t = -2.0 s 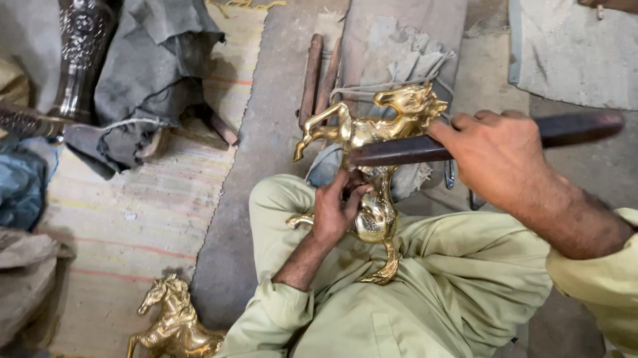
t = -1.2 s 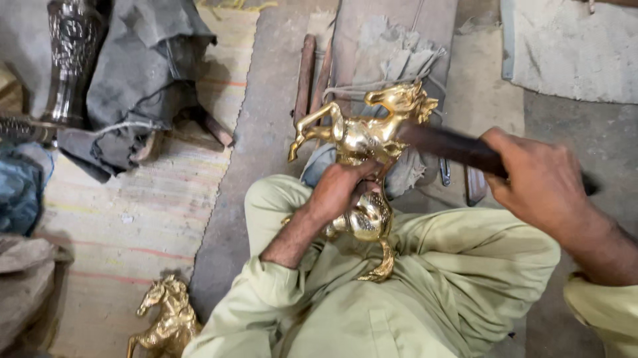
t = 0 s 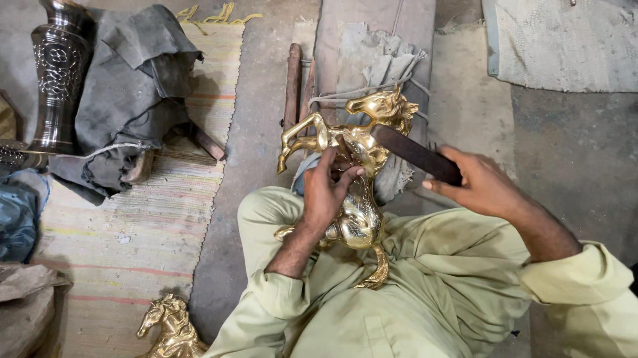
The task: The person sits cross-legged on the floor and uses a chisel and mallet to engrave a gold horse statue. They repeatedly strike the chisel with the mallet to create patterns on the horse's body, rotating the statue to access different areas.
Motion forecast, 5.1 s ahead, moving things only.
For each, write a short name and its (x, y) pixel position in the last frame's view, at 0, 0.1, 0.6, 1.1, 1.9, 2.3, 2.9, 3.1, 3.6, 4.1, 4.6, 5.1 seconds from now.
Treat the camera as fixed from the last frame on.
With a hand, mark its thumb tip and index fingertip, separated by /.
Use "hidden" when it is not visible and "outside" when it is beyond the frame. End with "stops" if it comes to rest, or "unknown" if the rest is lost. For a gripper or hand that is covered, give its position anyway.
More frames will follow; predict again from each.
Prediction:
dark wooden mallet stick: (439, 167) (439, 152) (464, 116) (478, 123) (486, 139) (469, 116) (459, 123) (470, 132) (470, 115) (437, 111) (438, 117) (487, 142)
small chisel: (344, 154) (344, 154) (348, 159) (361, 151) (357, 149) (346, 161) (354, 160) (362, 158) (359, 156) (343, 168) (352, 167) (372, 164)
left hand: (358, 168)/(344, 157) (358, 168)/(345, 156) (360, 169)/(347, 160) (365, 170)/(356, 154) (363, 171)/(357, 148) (357, 173)/(347, 162) (359, 177)/(350, 162) (366, 178)/(358, 159) (362, 174)/(357, 154) (356, 177)/(342, 166) (355, 178)/(349, 165) (366, 181)/(367, 161)
right hand: (428, 187)/(439, 172) (431, 169)/(436, 144) (450, 128)/(419, 98) (462, 137)/(441, 106) (467, 152)/(463, 129) (448, 127)/(423, 103) (452, 136)/(434, 110) (463, 149)/(451, 121) (460, 141)/(473, 120) (439, 126)/(414, 99) (442, 130)/(418, 105) (468, 156)/(459, 130)

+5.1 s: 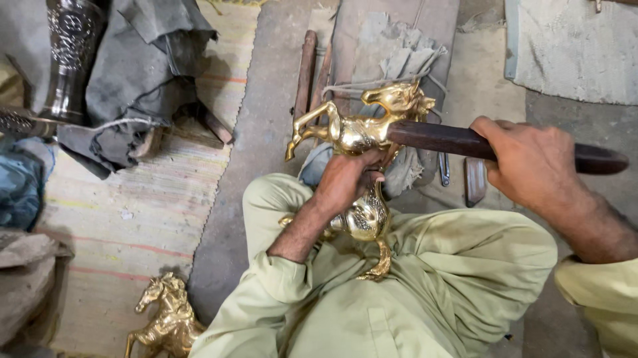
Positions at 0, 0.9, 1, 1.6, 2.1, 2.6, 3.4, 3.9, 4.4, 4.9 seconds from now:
dark wooden mallet stick: (506, 146) (479, 120) (456, 118) (491, 132) (504, 129) (450, 112) (507, 137) (494, 132) (433, 116) (504, 136)
small chisel: (387, 160) (355, 168) (353, 172) (379, 168) (370, 167) (354, 169) (384, 170) (368, 167) (347, 174) (377, 170)
left hand: (378, 177)/(381, 157) (368, 174)/(355, 162) (369, 177)/(356, 168) (375, 181)/(376, 162) (365, 174)/(368, 158) (367, 176)/(356, 168) (381, 183)/(383, 163) (361, 177)/(365, 160) (366, 179)/(353, 174) (371, 184)/(373, 167)
right hand: (485, 159)/(479, 133) (456, 132)/(432, 109) (444, 127)/(426, 105) (485, 146)/(471, 120) (481, 146)/(464, 117) (450, 129)/(433, 108) (492, 148)/(488, 119) (477, 154)/(464, 123) (438, 128)/(413, 108) (484, 148)/(473, 125)

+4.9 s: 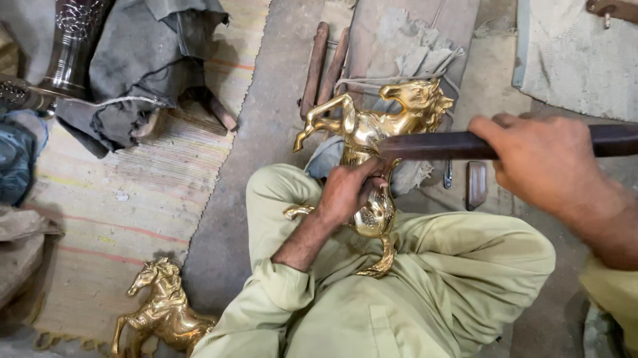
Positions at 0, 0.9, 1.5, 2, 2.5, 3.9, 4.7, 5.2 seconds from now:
dark wooden mallet stick: (513, 144) (475, 127) (507, 140) (515, 154) (501, 137) (470, 251) (463, 224) (486, 191)
small chisel: (385, 171) (356, 178) (380, 173) (388, 171) (366, 174) (313, 173) (401, 159) (405, 169)
gold horse statue: (373, 167) (373, 167) (373, 167) (373, 167) (373, 167) (373, 167) (382, 175) (376, 182)
left hand: (378, 185)/(381, 168) (372, 184)/(361, 174) (376, 182)/(377, 166) (379, 183)/(383, 161) (371, 184)/(367, 173) (328, 190)/(320, 169) (392, 179)/(401, 155) (386, 182)/(401, 166)
right hand: (493, 155)/(484, 132) (464, 142)/(437, 117) (488, 152)/(470, 124) (499, 167)/(488, 141) (481, 147)/(457, 124) (461, 232)/(454, 232) (444, 227)/(447, 216) (477, 207)/(489, 177)

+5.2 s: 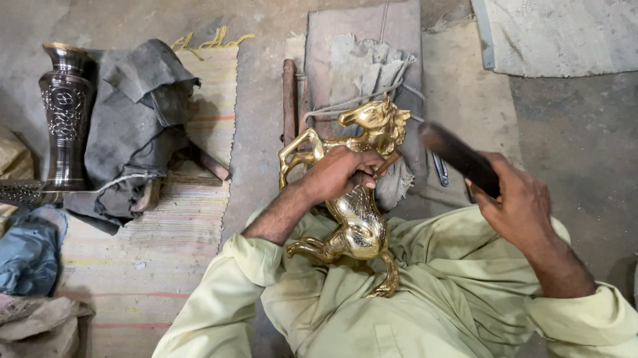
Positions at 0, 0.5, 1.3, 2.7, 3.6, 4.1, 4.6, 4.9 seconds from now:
dark wooden mallet stick: (474, 169) (465, 148) (474, 166) (463, 143) (467, 179) (464, 203) (470, 200) (460, 171)
small chisel: (386, 165) (376, 157) (377, 159) (361, 159) (384, 165) (395, 180) (394, 175) (383, 168)
left hand: (371, 182)/(380, 163) (369, 179)/(368, 159) (372, 179)/(374, 158) (363, 178)/(357, 165) (376, 184)/(380, 162) (374, 196)/(388, 182) (373, 193)/(382, 179) (371, 187)/(380, 166)
right hand: (469, 187)/(473, 153) (457, 158)/(452, 131) (464, 176)/(465, 146) (449, 148)/(438, 122) (466, 191)/(475, 161) (464, 219)/(472, 196) (463, 209)/(473, 183) (460, 191)/(471, 167)

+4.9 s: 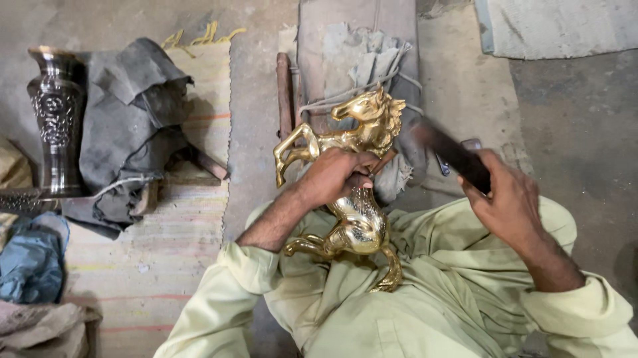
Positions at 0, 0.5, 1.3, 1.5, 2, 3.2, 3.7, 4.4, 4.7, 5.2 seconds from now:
dark wooden mallet stick: (464, 162) (458, 122) (449, 146) (464, 145) (486, 195) (470, 128) (480, 175) (476, 148) (469, 156) (482, 162)
small chisel: (382, 163) (371, 153) (367, 153) (376, 159) (399, 175) (367, 159) (389, 168) (376, 173) (362, 169) (380, 174)
left hand: (371, 183)/(379, 160) (368, 178)/(369, 160) (370, 173)/(367, 155) (375, 180)/(374, 161) (378, 192)/(393, 178) (370, 180)/(363, 163) (378, 189)/(381, 168) (368, 191)/(372, 174) (366, 189)/(356, 172) (375, 190)/(377, 175)
right hand: (464, 182)/(475, 157) (466, 154)/(456, 129) (447, 168)/(449, 143) (452, 161)/(464, 138) (481, 206)/(485, 175) (461, 147)/(476, 125) (481, 190)/(478, 155) (476, 177)/(474, 147) (459, 161)/(444, 136) (479, 177)/(474, 146)

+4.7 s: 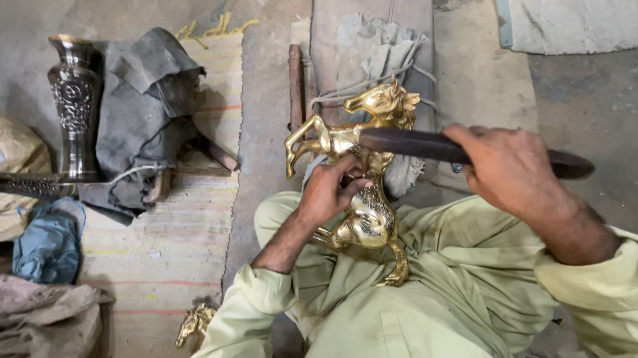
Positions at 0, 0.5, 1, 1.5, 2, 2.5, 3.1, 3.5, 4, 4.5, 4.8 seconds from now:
dark wooden mallet stick: (475, 152) (488, 158) (484, 202) (490, 176) (478, 154) (495, 177) (427, 161) (362, 106) (446, 70) (475, 117) (498, 166)
small chisel: (365, 164) (383, 169) (400, 181) (385, 170) (370, 165) (381, 166) (321, 158) (323, 156) (347, 141) (375, 148) (387, 158)
left hand: (368, 184)/(359, 167) (378, 186)/(380, 170) (383, 193)/(395, 180) (375, 187)/(379, 171) (371, 185)/(365, 169) (370, 181)/(369, 168) (342, 167)/(331, 166) (343, 163)/(330, 161) (357, 160)/(348, 141) (368, 171)/(377, 146) (368, 179)/(383, 159)
right hand: (464, 158)/(449, 132) (484, 174)/(480, 142) (482, 214)/(492, 190) (480, 183)/(487, 151) (468, 167)/(460, 136) (485, 192)/(473, 160) (421, 186)/(428, 162) (372, 116)/(340, 92) (421, 86)/(393, 67) (480, 141)/(486, 114) (488, 175)/(492, 149)

